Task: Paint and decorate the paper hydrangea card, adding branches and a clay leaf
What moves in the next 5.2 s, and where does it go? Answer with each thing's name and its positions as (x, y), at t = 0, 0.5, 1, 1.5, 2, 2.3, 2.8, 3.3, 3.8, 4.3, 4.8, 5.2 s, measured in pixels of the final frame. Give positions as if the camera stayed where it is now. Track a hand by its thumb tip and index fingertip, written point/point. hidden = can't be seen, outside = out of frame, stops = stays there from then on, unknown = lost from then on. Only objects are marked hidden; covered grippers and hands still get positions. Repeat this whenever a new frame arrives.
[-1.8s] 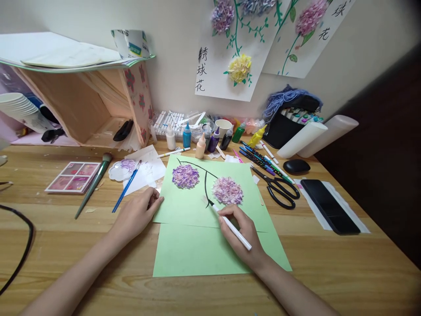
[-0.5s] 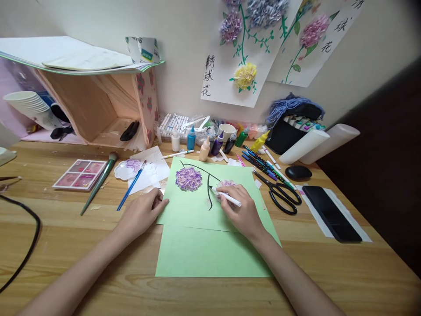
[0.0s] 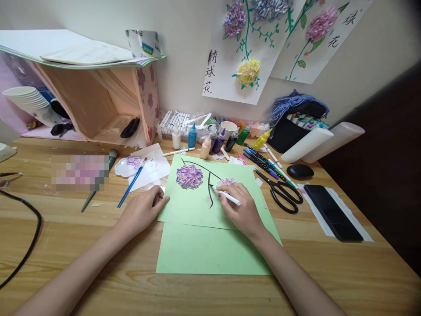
white marker pen: (228, 197) (229, 200) (230, 206) (226, 201) (226, 202) (226, 203) (228, 206) (241, 208) (237, 209) (238, 211) (239, 212) (237, 215)
right hand: (223, 195)/(216, 192) (223, 198)/(217, 196) (225, 202)/(220, 202) (222, 199)/(216, 195) unknown

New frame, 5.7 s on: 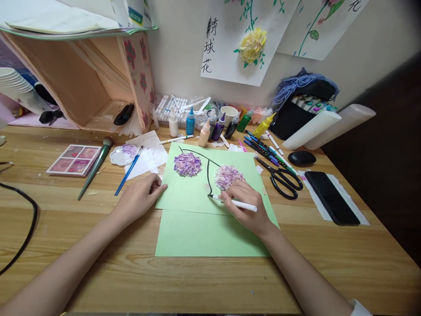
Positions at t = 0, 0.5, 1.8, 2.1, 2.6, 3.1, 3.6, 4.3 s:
white marker pen: (236, 203) (289, 167) (256, 173) (257, 173) (254, 178) (239, 180) stops
green card with paper hydrangeas: (207, 180) (208, 179) (204, 199) (204, 198) (203, 204) stops
left hand: (166, 185)/(158, 189) (163, 179)/(159, 180) (160, 187)/(157, 184) (161, 188)/(163, 181) (160, 184)/(150, 188) stops
right hand: (224, 193)/(224, 204) (277, 162)/(277, 154) (248, 169)/(246, 167) (248, 170)/(246, 167) (242, 174)/(241, 174) (233, 176)/(232, 180) (232, 177)/(233, 182) (232, 178)/(234, 183)

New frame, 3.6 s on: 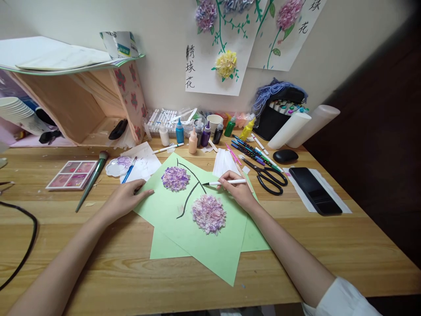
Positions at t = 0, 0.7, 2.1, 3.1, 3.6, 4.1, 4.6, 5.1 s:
white marker pen: (226, 182) (227, 183) (246, 172) (218, 171) (219, 172) (219, 173) (220, 173) (223, 175)
left hand: (152, 191)/(142, 195) (153, 190)/(142, 195) (151, 190)/(142, 194) (152, 181)/(147, 178) stops
right hand: (218, 179)/(221, 183) (218, 180)/(222, 185) (242, 168)/(236, 170) (204, 169)/(213, 179) (204, 170)/(215, 180) (206, 171)/(216, 181) (207, 171)/(218, 181) (210, 178)/(223, 182)

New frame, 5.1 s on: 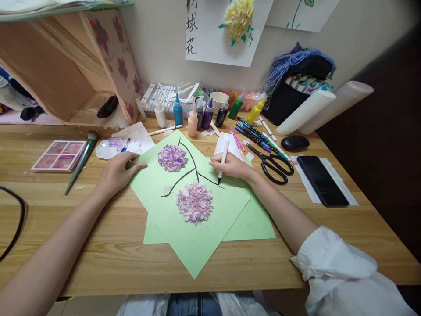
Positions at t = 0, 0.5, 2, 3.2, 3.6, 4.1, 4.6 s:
right hand: (209, 164)/(223, 169) (211, 165)/(224, 172) (213, 170)/(229, 171) (213, 165)/(224, 171) (200, 165)/(211, 167) stops

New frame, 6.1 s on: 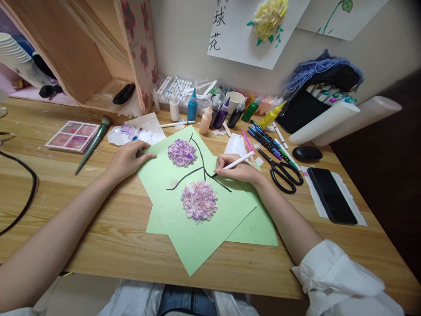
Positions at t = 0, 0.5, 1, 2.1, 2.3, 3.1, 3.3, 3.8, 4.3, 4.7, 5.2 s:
white marker pen: (234, 163) (236, 164) (240, 164) (243, 165) (243, 165) (248, 155) (250, 169) (251, 179) (250, 181) (253, 182) (257, 178)
right hand: (214, 172)/(224, 172) (217, 174)/(227, 172) (222, 179)/(232, 174) (228, 182)/(239, 178) (227, 181)/(237, 177) (227, 167)/(233, 168) (225, 165)/(229, 167) (228, 171)/(238, 183) (228, 175)/(239, 185) (231, 179)/(244, 186) (234, 178)/(248, 187)

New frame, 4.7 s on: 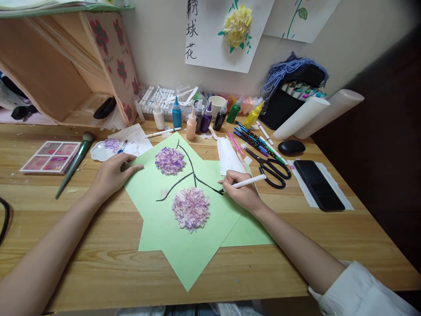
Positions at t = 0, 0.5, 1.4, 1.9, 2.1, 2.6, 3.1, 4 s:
white marker pen: (243, 183) (246, 179) (258, 167) (263, 157) (276, 169) (245, 189) (232, 205) (258, 165)
green card with paper hydrangeas: (185, 196) (184, 196) (186, 187) (189, 192) (190, 193) stops
small marker cap: hidden hidden hidden hidden (135, 163) (195, 183) (200, 204) hidden
left hand: (143, 166)/(137, 163) (143, 166)/(137, 163) (134, 161)/(132, 165) (133, 166)/(132, 168) (139, 167)/(144, 156) (204, 192)/(208, 167) (201, 188)/(213, 174) (135, 162)/(133, 163)
right hand: (222, 182)/(235, 189) (224, 181)/(239, 188) (240, 158)/(240, 160) (275, 148)/(260, 154) (263, 154)/(256, 159) (234, 185)/(227, 188) (220, 203)/(215, 203) (263, 165)/(245, 160)

